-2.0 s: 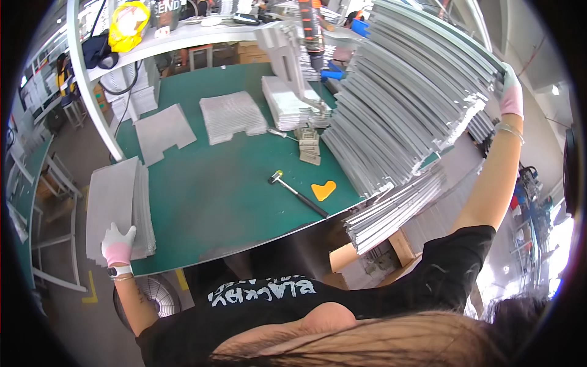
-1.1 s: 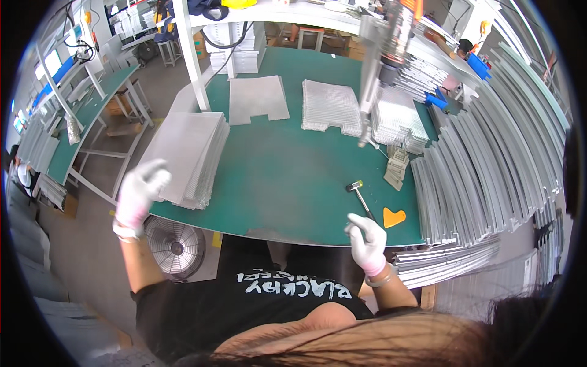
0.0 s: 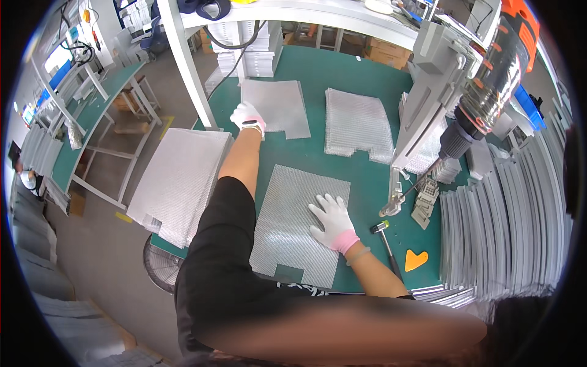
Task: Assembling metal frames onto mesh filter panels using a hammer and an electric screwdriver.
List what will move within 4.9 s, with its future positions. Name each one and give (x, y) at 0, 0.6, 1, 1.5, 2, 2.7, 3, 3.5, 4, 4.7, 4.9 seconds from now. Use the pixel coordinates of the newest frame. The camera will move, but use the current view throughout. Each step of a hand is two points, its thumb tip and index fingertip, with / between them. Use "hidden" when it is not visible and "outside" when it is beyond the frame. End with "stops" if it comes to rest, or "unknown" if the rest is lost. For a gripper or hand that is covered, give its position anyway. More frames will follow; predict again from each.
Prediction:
notched metal mesh sheet: (276, 107) (277, 77) (282, 113) (295, 116) (283, 112) (291, 93) (296, 202) (299, 211) (304, 207) (289, 240) (295, 228)
notched metal mesh sheet: hidden hidden hidden hidden hidden (290, 90) (296, 189) (299, 195) (306, 187) (224, 164) (176, 150)
left hand: (255, 114)/(243, 108) (236, 88)/(241, 85) (258, 122)/(249, 114) (272, 143)/(256, 127) (265, 132)/(253, 119) (241, 108)/(245, 101) (248, 222)/(241, 201) (253, 235)/(244, 218) (263, 242)/(247, 214) (162, 228)/(162, 206) (139, 202)/(133, 183)

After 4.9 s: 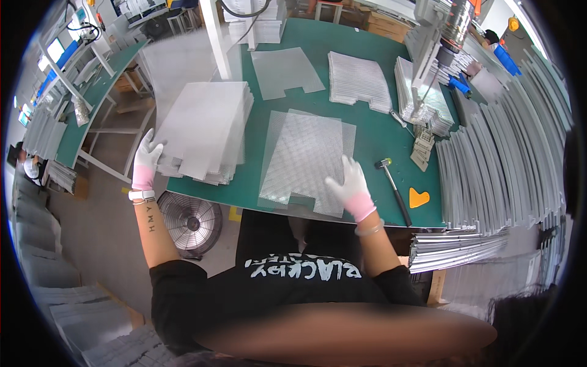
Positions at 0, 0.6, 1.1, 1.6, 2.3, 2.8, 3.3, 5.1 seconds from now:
notched metal mesh sheet: (307, 163) (307, 162) (321, 154) (317, 163) stops
notched metal mesh sheet: (194, 103) (204, 124) stops
corrugated metal mesh sheet: (359, 78) (359, 78) (359, 78) (359, 78) (359, 78) (359, 78) (357, 78) (320, 147)
left hand: (159, 146)/(153, 131) (282, 199)/(262, 173) (278, 187)/(273, 166) (284, 188)/(274, 167) (284, 189)/(275, 168) (284, 189)/(276, 163) (285, 191)/(281, 164) (277, 173)/(273, 152)
right hand: (325, 180)/(341, 154) (334, 206)/(347, 184) (344, 197)/(368, 174) (341, 198)/(362, 176) (340, 196)/(352, 180) (341, 195)/(352, 180) (375, 100)/(385, 96) (352, 190)/(355, 174)

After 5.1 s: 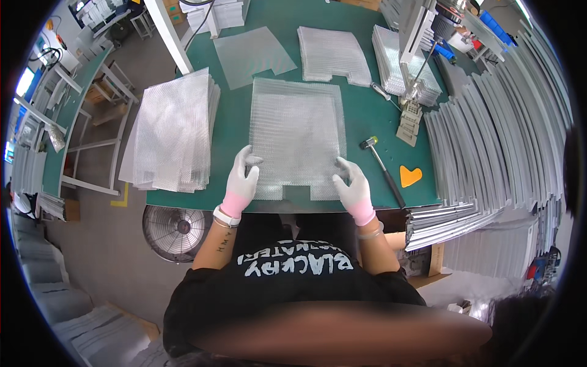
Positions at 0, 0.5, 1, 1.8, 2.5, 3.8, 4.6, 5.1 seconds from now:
right hand: (338, 178)/(340, 159) (333, 183)/(335, 163) (332, 186)/(334, 165) (326, 185)/(332, 164) (327, 183)/(332, 162) (322, 186)/(328, 167) (322, 186)/(328, 167) (316, 178)/(320, 160)

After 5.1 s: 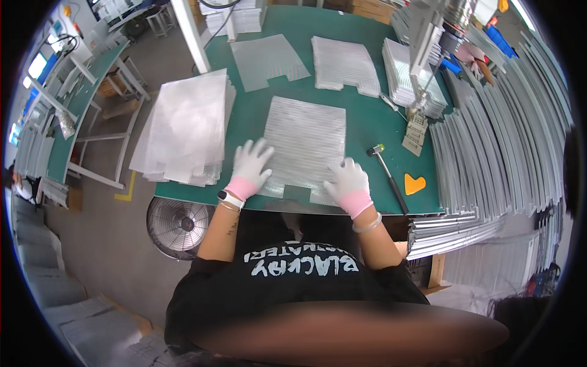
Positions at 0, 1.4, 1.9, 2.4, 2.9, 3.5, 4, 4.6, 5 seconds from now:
notched metal mesh sheet: (188, 124) (293, 135) (304, 147) (302, 151) (303, 153) (303, 153) (303, 153) (303, 153) hidden
coarse metal mesh sheet: (414, 73) (414, 73) (414, 73) (414, 73) (418, 74) (420, 72) (350, 70) (308, 140) (304, 149)
left hand: (269, 169)/(266, 145) (245, 176)/(239, 154) (276, 182)/(269, 160) (275, 181)/(268, 161) (278, 180)/(276, 163) (269, 198)/(256, 172) (304, 195)/(309, 174) (281, 180)/(259, 151) (282, 180)/(266, 151)
right hand: (325, 181)/(330, 164) (341, 165)/(348, 149) (337, 180)/(351, 162) (333, 181)/(349, 165) (404, 100)/(410, 102) (409, 87)/(424, 87) (390, 136)/(412, 114) (346, 186)/(367, 155) (331, 188)/(345, 167)

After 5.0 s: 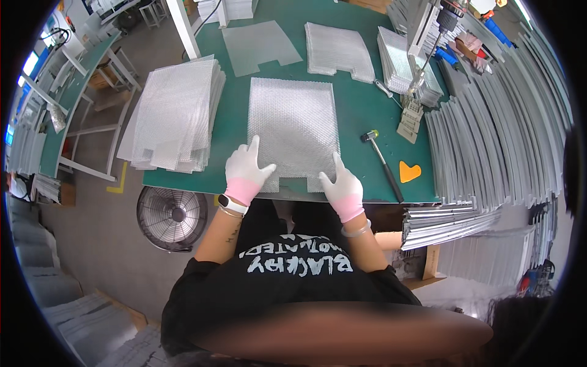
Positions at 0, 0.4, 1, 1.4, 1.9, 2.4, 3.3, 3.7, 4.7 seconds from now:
coarse metal mesh sheet: (293, 132) (293, 136) (293, 136) (294, 137) (301, 154) (294, 153) (293, 154) (295, 156) (301, 174)
gray metal latch plate: hidden hidden hidden hidden (414, 122) (299, 222) (296, 218) (299, 213) (328, 225)
left hand: (271, 166)/(254, 136) (271, 167)/(256, 138) (270, 167)/(253, 138) (270, 166)/(252, 138) (275, 181)/(272, 156) (274, 204)/(286, 209) (290, 210)/(293, 219) (290, 221)/(295, 221) (323, 214)/(332, 192)
right hand: (322, 175)/(337, 153) (321, 175)/(337, 156) (320, 174)/(333, 157) (342, 158)/(348, 151) (411, 136)/(415, 132) (301, 221)/(298, 223) (322, 202)/(314, 207) (315, 205)/(309, 210) (336, 214)/(329, 213)

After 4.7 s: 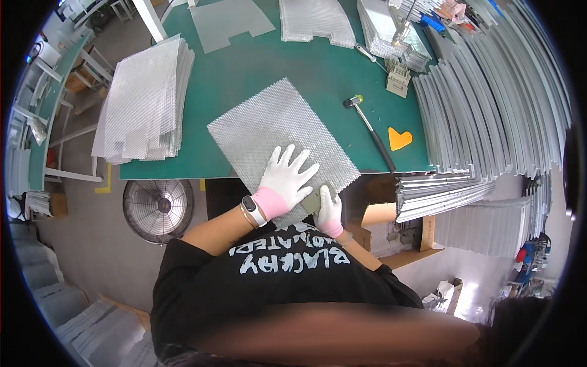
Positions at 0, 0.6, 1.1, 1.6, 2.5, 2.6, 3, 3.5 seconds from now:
coarse metal mesh sheet: (280, 147) (282, 144) (286, 137) (277, 110) stops
gray metal latch plate: (314, 201) (311, 198) (308, 187) (282, 156) stops
bendable aluminum frame strip: hidden hidden hidden (447, 194) (315, 176) (312, 201) (331, 245) (323, 249)
left hand: (309, 189)/(316, 164) (310, 182)/(314, 162) (304, 168)/(310, 153) (308, 202)/(317, 188) (239, 169)/(267, 167) (151, 186)/(190, 185) (188, 191)/(191, 197) (232, 190)/(223, 184)
right hand: (323, 189)/(316, 188) (321, 184)/(309, 183) (302, 187)/(295, 187) (407, 187)/(407, 182) (330, 207)/(319, 199) (401, 185)/(384, 180) (498, 218)/(494, 210) (342, 90)/(336, 91)

